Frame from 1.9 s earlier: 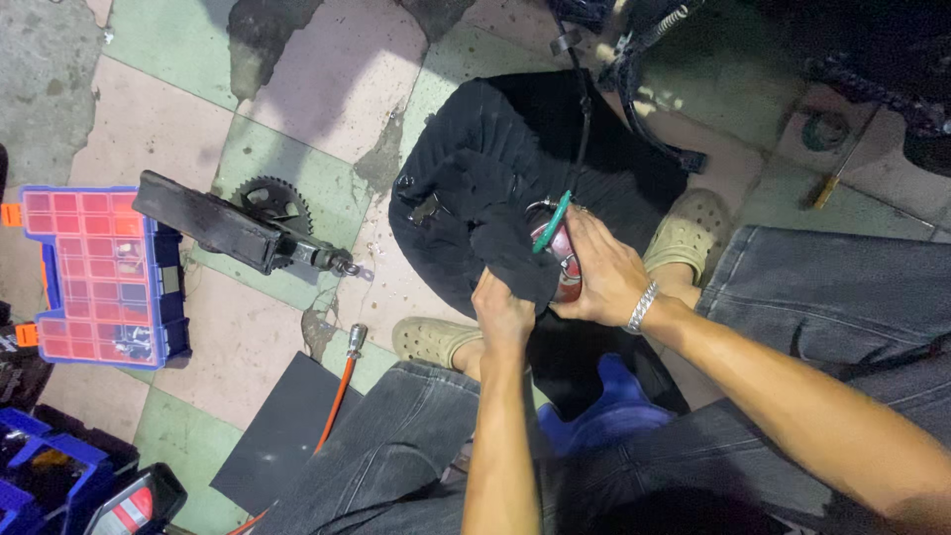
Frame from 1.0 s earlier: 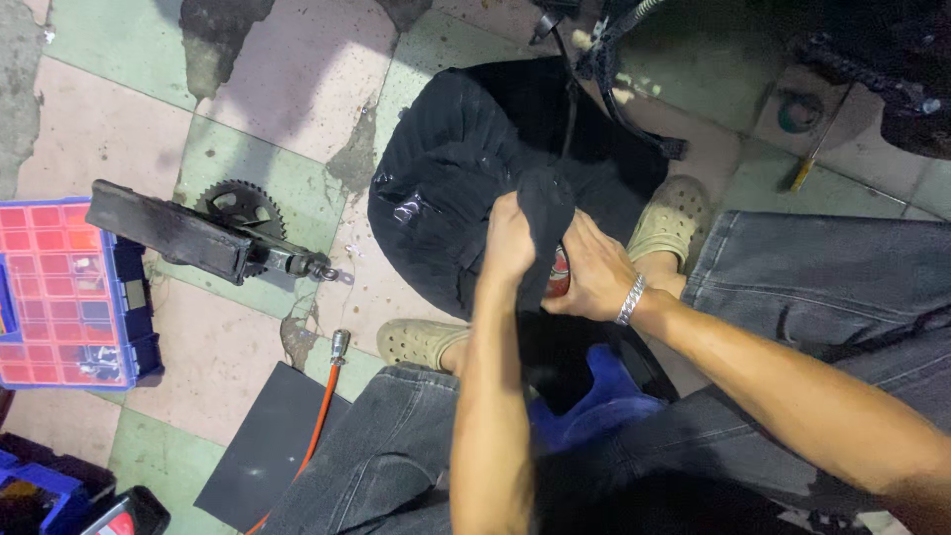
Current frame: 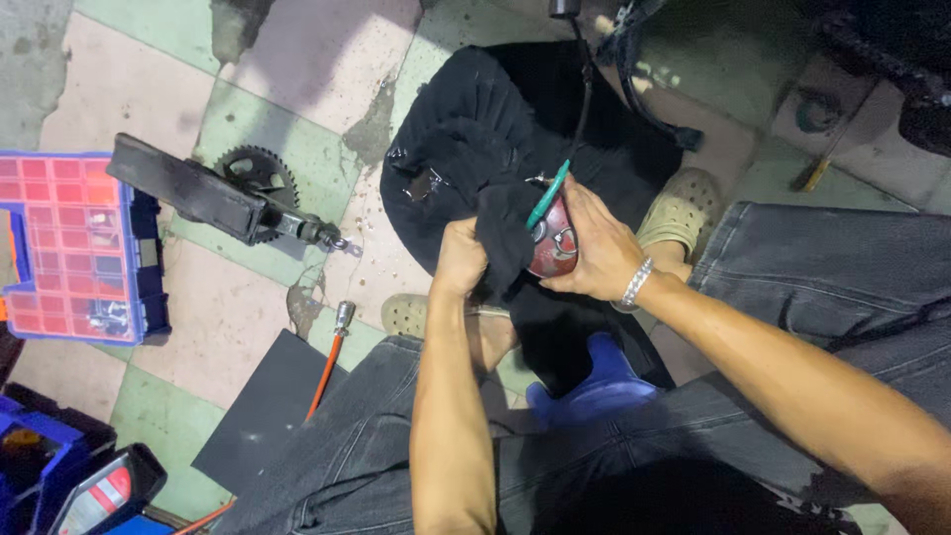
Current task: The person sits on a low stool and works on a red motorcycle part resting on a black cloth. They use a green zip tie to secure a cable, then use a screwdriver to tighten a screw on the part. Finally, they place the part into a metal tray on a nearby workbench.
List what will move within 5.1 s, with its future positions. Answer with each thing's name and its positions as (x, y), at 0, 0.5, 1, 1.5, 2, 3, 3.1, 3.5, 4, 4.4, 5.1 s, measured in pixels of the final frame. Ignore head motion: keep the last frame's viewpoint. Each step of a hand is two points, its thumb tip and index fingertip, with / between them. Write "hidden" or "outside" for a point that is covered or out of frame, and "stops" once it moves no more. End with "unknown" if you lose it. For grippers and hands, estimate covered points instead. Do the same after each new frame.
round red metal canister with black hose: (553, 238) (552, 238) (553, 241) (551, 241) (573, 257) (582, 265) (589, 264) (574, 268) (576, 267) (571, 270) (580, 266)
green plastic strip: (548, 196) (548, 196) (548, 196) (543, 199) (564, 189) (565, 194) (562, 192) (575, 189) (567, 204) stops
left hand: (510, 231)/(514, 228) (506, 235)/(513, 231) (513, 226)/(508, 195) (460, 255)/(444, 245) (568, 206)/(549, 210) (561, 215)/(548, 215) (567, 220)/(555, 218) (559, 216)/(555, 204) (561, 211)/(562, 193) (572, 213)/(560, 199) (566, 208)/(565, 189)
right hand: (547, 285)/(571, 169) (546, 283)/(560, 174) (547, 287)/(556, 182) (566, 210)/(555, 194) (580, 193)/(563, 190) (575, 193)/(559, 194) (572, 195)/(558, 192) (577, 196)/(563, 191) (576, 188)/(560, 189) stops

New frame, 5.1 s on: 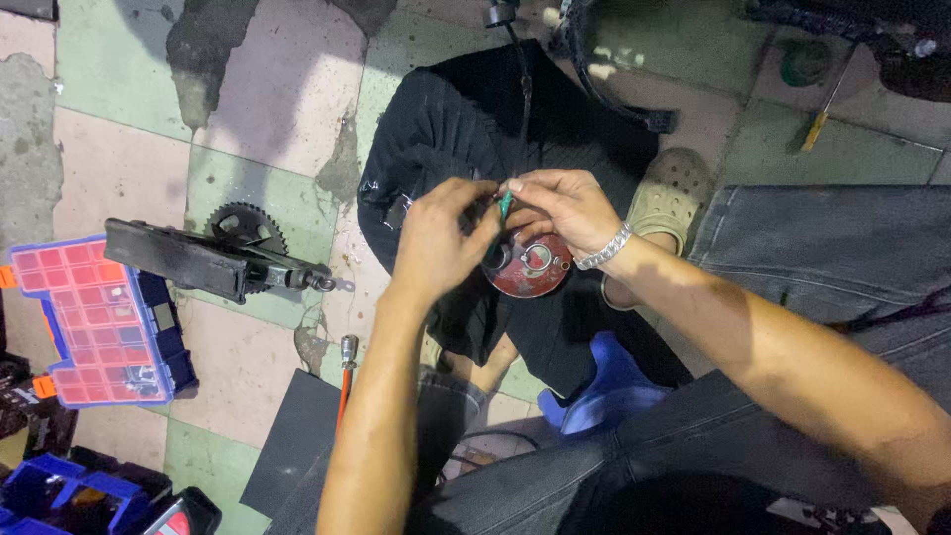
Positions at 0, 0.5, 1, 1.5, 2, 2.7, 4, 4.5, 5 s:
green plastic strip: (505, 204) (494, 206) (493, 214) (495, 197) (507, 208) (498, 197) (503, 193) (500, 227) (493, 192)
left hand: (497, 210)/(495, 192) (487, 192)/(481, 190) (494, 200)/(502, 206) (496, 217)/(493, 212) (504, 219)/(497, 212) (498, 217)/(475, 192) (495, 212)/(494, 207) (511, 214)/(505, 213) (497, 210)/(495, 206)
right hand: (518, 183)/(506, 188) (514, 183)/(503, 186) (517, 185)/(502, 187) (508, 202)/(513, 198) (504, 205)/(501, 192) (512, 197)/(484, 179) (510, 197)/(503, 204) (486, 192)/(495, 172) (539, 137)/(534, 125)

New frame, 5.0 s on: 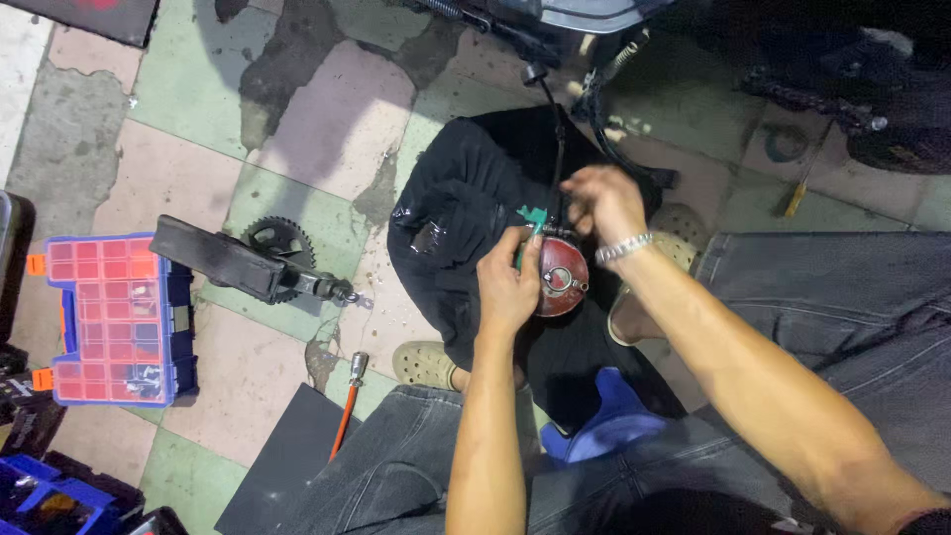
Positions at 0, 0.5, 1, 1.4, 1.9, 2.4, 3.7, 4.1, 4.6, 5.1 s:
round red metal canister with black hose: (556, 276) (559, 273) (557, 274) (562, 274) (564, 274) (558, 272) (564, 272) (558, 274) (562, 281) (577, 282)
green plastic strip: (532, 218) (545, 222) (526, 202) (537, 213) (541, 230) (535, 234) (538, 236) (541, 232) (552, 239) (557, 248)
left hand: (534, 234)/(532, 231) (540, 233)/(538, 228) (539, 235)/(537, 233) (541, 232)/(538, 230) (544, 236)/(540, 230) (542, 240)/(516, 226) (548, 241)/(531, 239) (543, 244)/(535, 230) (545, 251)/(536, 244) (561, 255)/(550, 251)
right hand: (573, 179)/(569, 169) (564, 219)/(570, 220) (521, 150)/(553, 152) (547, 221)/(527, 199) (548, 219)/(560, 229) (511, 152)/(531, 154) (501, 220)/(504, 208) (570, 154)/(573, 141) (571, 247)/(578, 251) (529, 241)/(508, 227)

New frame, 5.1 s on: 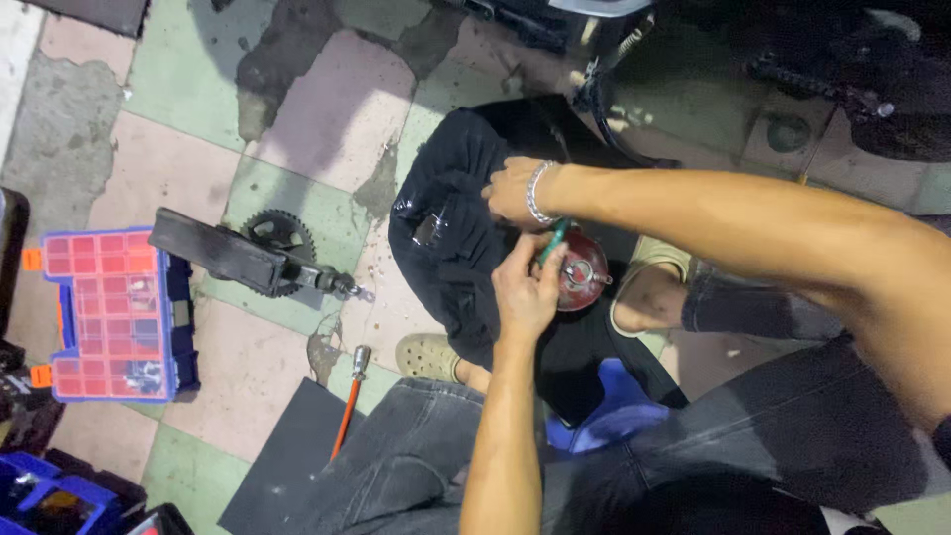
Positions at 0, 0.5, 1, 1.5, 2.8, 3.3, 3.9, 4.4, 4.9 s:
green plastic strip: (554, 236) (529, 232) (535, 248) (538, 226) (560, 144) (529, 164) (561, 226) (531, 151) (549, 211)
left hand: (558, 243)/(548, 239) (538, 225)/(531, 207) (545, 243)/(537, 238) (548, 240)/(542, 243) (550, 242)/(549, 228) (546, 233)/(545, 222) (540, 234)/(539, 225) (567, 251)/(564, 245) (547, 228)/(546, 219)
right hand: (526, 230)/(504, 216) (549, 226)/(536, 213) (540, 223)/(554, 221) (443, 161)/(457, 118) (444, 207)/(440, 176) (558, 219)/(540, 191) (579, 238)/(584, 247) (497, 240)/(484, 228) (566, 219)/(549, 188)

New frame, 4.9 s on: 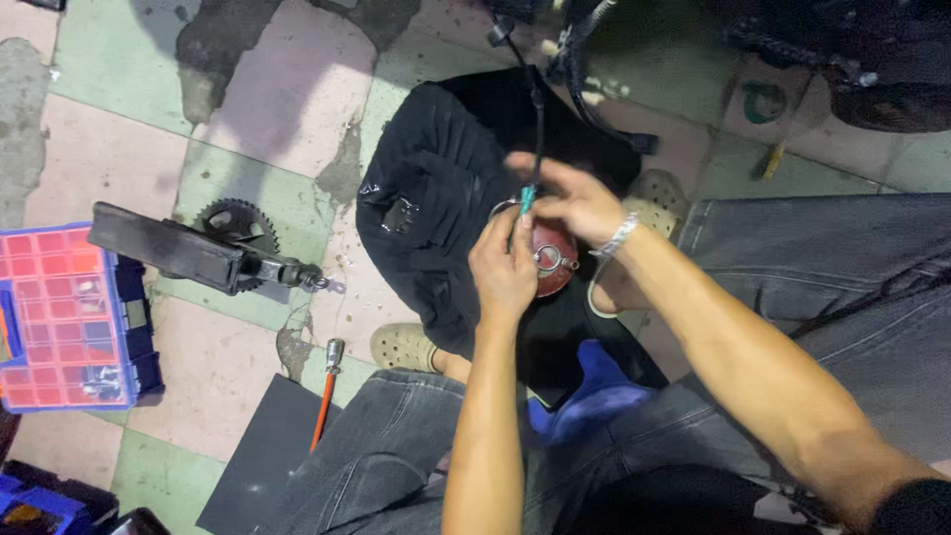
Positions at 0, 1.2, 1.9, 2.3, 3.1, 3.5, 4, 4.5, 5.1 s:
round red metal canister with black hose: (548, 259) (550, 254) (544, 255) (562, 274) (552, 283) (568, 262) (551, 281) stops
green plastic strip: (528, 199) (516, 198) (549, 214) (611, 145) (558, 191) (542, 200) (540, 216) (514, 225) (524, 238)
left hand: (526, 217)/(524, 208) (525, 226)/(519, 213) (521, 222)/(520, 217) (542, 236)/(523, 211) (560, 210)/(534, 205) (556, 244)/(550, 235) (554, 231)/(544, 223) (523, 246)/(519, 236) (524, 223)/(522, 223)
right hand: (546, 206)/(526, 175) (507, 154)/(505, 154) (576, 230)/(581, 228) (502, 227)/(519, 221) (538, 248)/(526, 237) (548, 251)/(536, 248) (535, 245)/(527, 246) (530, 243)/(524, 236) (532, 247)/(521, 230)

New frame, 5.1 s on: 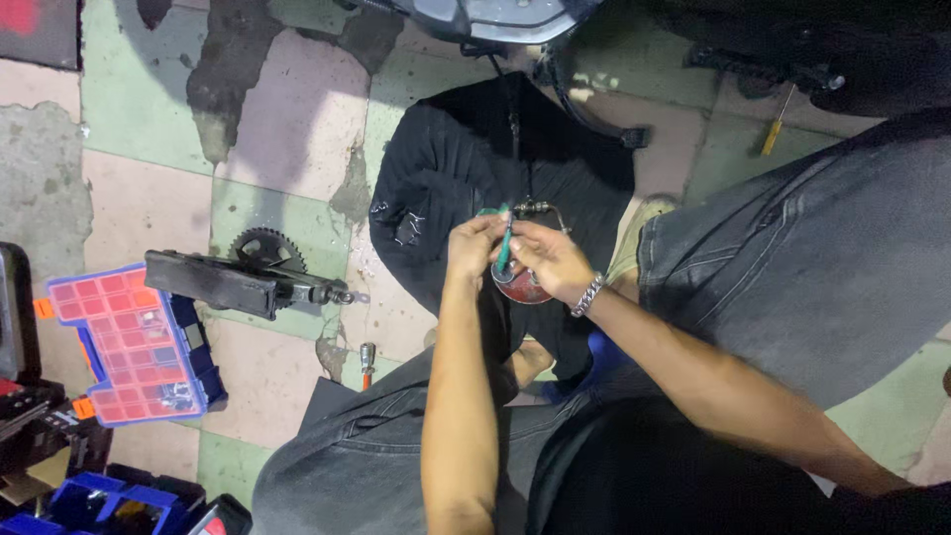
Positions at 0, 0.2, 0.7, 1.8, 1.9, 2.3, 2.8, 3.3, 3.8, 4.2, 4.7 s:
round red metal canister with black hose: (525, 273) (515, 272) (480, 277) (459, 280) (457, 277) (453, 273) (467, 263) (449, 262) (417, 292) (417, 292) (463, 269)
green plastic strip: (504, 235) (498, 224) (504, 244) (498, 218) (500, 216) (514, 236) (544, 265) (543, 396) (532, 228) (357, 217) (339, 224)
left hand: (504, 220)/(503, 221) (479, 234)/(475, 236) (501, 258)/(495, 245) (493, 248)/(488, 231) (490, 245)/(486, 230) (486, 241)/(482, 231) (513, 240)/(508, 222) (446, 222)/(438, 213) (536, 262)/(512, 232) (344, 234)/(356, 240) (317, 231)/(302, 230)
right hand: (508, 243)/(498, 228) (523, 248)/(532, 245) (515, 273)/(520, 269) (503, 227)/(491, 213) (515, 225)/(513, 216) (536, 257)/(545, 256) (545, 213)/(550, 243) (549, 319)/(555, 337) (544, 206)/(510, 211) (557, 181)/(537, 180) (540, 234)/(533, 201)

